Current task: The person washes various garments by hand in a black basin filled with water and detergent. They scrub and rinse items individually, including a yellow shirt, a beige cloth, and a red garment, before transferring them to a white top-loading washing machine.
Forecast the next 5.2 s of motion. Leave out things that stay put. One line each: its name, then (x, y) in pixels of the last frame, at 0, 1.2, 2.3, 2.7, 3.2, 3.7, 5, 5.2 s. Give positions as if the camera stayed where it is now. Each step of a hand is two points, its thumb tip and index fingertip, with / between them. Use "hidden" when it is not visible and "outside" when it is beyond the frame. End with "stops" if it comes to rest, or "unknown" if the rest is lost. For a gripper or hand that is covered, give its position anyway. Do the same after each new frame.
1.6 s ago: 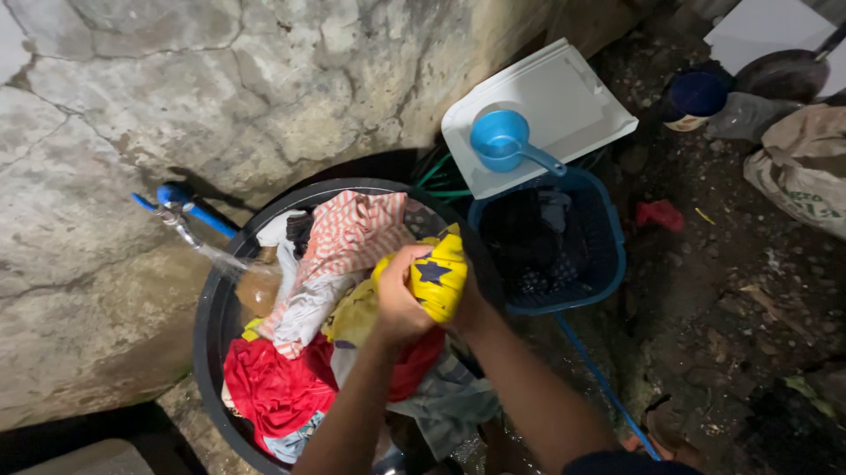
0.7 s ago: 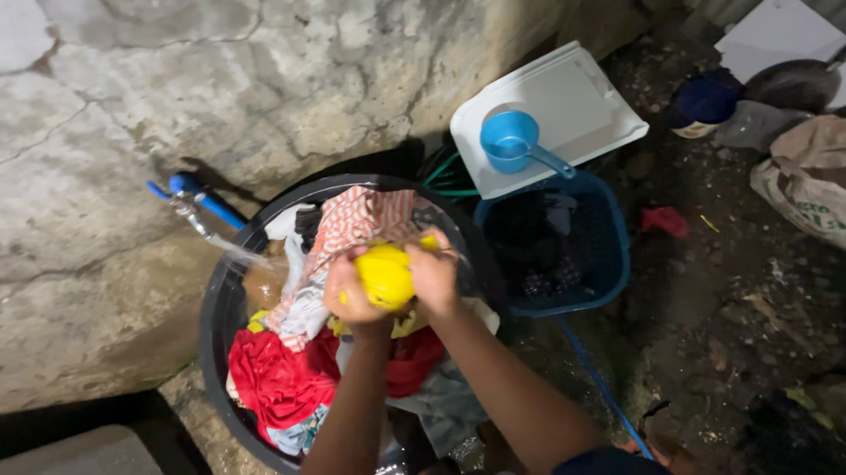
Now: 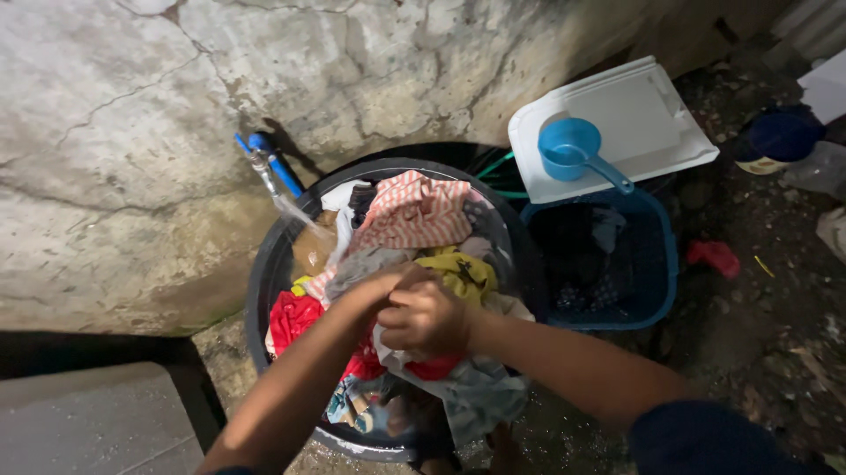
larger yellow star-print garment: (460, 274) (460, 274) (391, 254) (384, 234) (377, 242) (381, 281) (361, 280) (370, 292)
left hand: (430, 285)/(435, 286) (400, 294)/(418, 304) (390, 227)/(383, 215) (343, 253)/(349, 185) (384, 243)/(356, 195) (334, 261)/(351, 259) (346, 274)/(301, 261) (360, 295)/(342, 277)
right hand: (403, 342)/(406, 338) (360, 368)/(364, 362) (430, 268)/(427, 235) (435, 215)/(443, 185) (388, 256)/(384, 234) (402, 265)/(414, 239) (400, 235)/(387, 234) (394, 241)/(362, 248)

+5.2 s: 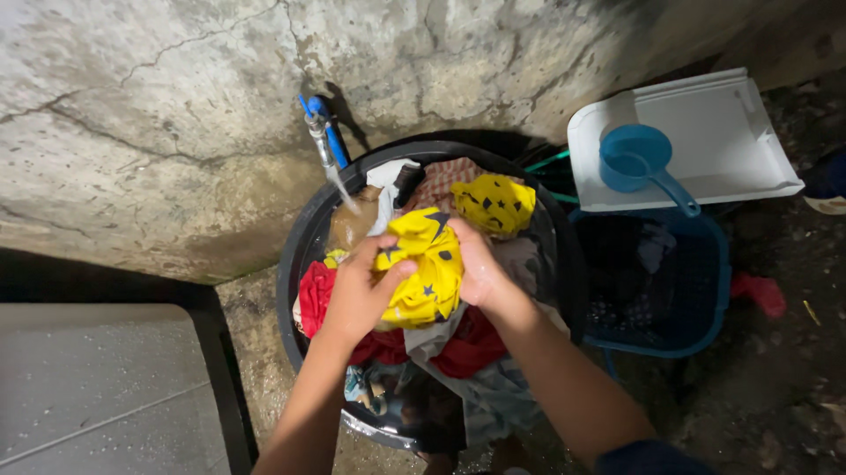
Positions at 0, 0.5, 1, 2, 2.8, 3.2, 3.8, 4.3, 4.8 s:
small yellow star-print garment: (496, 205) (496, 205) (496, 205) (495, 204) (405, 217) (218, 352) outside outside outside
larger yellow star-print garment: (420, 268) (375, 282) (389, 281) (364, 284) stops
left hand: (407, 269)/(390, 248) (315, 242)/(338, 239) (334, 242)/(355, 244) (443, 255)/(442, 221) (366, 231)/(355, 219) (177, 393)/(171, 375) outside outside outside
right hand: (445, 219)/(412, 222) (395, 273)/(391, 251) (409, 260)/(407, 238) (502, 209)/(520, 198) (426, 188)/(413, 171) (214, 320)/(205, 294) outside outside outside

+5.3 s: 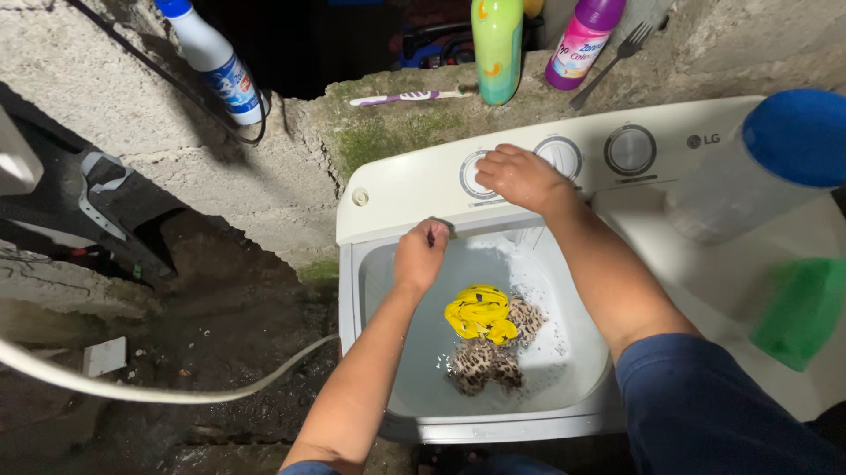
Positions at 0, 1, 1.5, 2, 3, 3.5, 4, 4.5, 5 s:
clear jar with blue lid: (760, 166) (760, 166) (760, 166) (760, 166) (760, 166) (760, 166) (760, 166) (760, 166) (740, 152)
green scrub brush: (800, 311) (800, 311) (800, 311) (800, 311) (800, 311) (800, 311) (800, 311) (724, 237) (755, 207)
left hand: (444, 231)/(442, 232) (452, 240)/(452, 241) (498, 276)/(500, 271) (693, 343)/(703, 336) outside outside/(813, 450) (716, 311)/(719, 269) (652, 187)/(581, 127) (665, 161)/(618, 95)
right hand: (494, 183)/(485, 180) (495, 191)/(491, 178) (546, 262)/(537, 257) (698, 378)/(712, 367) outside outside (749, 356)/(803, 349) (716, 243)/(725, 244) (730, 218)/(746, 213)

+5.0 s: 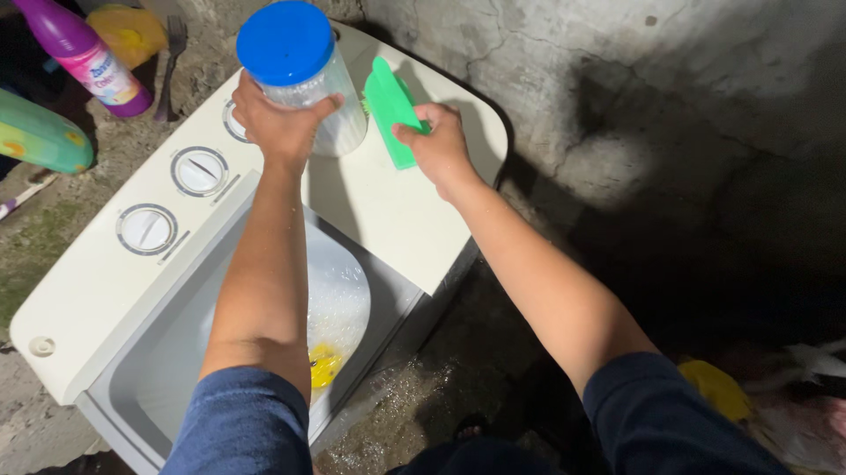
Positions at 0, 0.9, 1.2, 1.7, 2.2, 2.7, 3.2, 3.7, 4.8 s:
larger yellow star-print garment: (715, 388) (715, 388) (715, 388) (715, 388) (715, 388) (715, 388) (715, 388) (715, 388) (645, 389)
clear jar with blue lid: (303, 79) (818, 309) outside outside outside outside outside outside outside
green scrub brush: (393, 112) outside outside outside outside outside outside outside outside
left hand: (333, 106)/(247, 68) (799, 352)/(799, 252) outside outside outside outside outside outside (625, 384)/(617, 379)
right hand: (396, 128)/(409, 117) (800, 332)/(833, 332) outside outside outside outside outside outside (635, 412)/(639, 386)

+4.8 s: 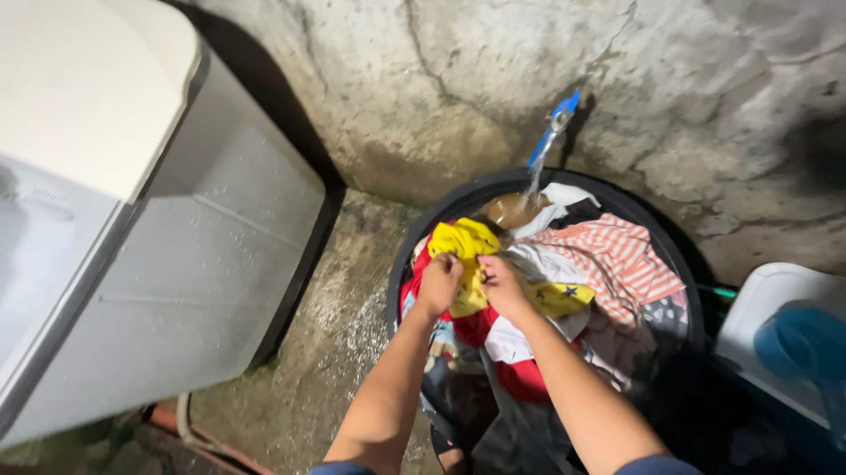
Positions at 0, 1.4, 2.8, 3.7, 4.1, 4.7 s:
larger yellow star-print garment: (464, 260) (523, 277) (520, 288) (520, 292) (524, 306) (532, 315)
left hand: (459, 264)/(457, 263) (484, 311)/(471, 262) (498, 228)/(470, 215) (497, 220)/(525, 227) (509, 244)/(504, 231) (536, 298)/(524, 263)
right hand: (482, 285)/(479, 261) (555, 245)/(546, 229) (579, 277)/(574, 261) (568, 280)/(570, 276) (571, 258)/(574, 257) (575, 247)/(551, 247)

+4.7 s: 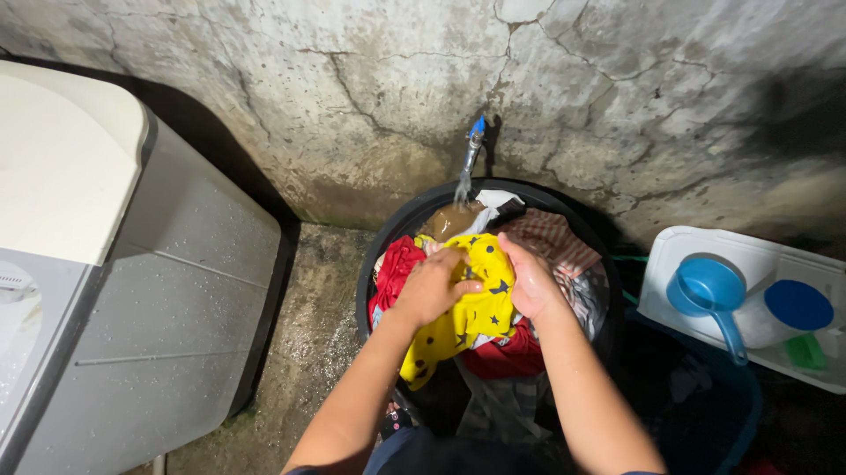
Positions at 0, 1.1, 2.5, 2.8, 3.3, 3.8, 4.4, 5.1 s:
larger yellow star-print garment: (469, 301) (453, 287) (463, 291) (457, 292) (439, 291) (456, 296) (440, 289) (437, 289)
left hand: (475, 287)/(460, 258) (451, 261)/(424, 253) (454, 275)/(440, 261) (437, 245)/(434, 247) (412, 230)/(436, 232) (472, 275)/(455, 251) (423, 215)/(431, 226) (408, 219)/(424, 231)
right hand: (502, 237)/(483, 241) (500, 251)/(495, 241) (498, 234)/(492, 234) (510, 230)/(507, 233) (466, 263)/(470, 257) (491, 221)/(490, 235) (474, 236)/(479, 228) (460, 255)/(469, 252)

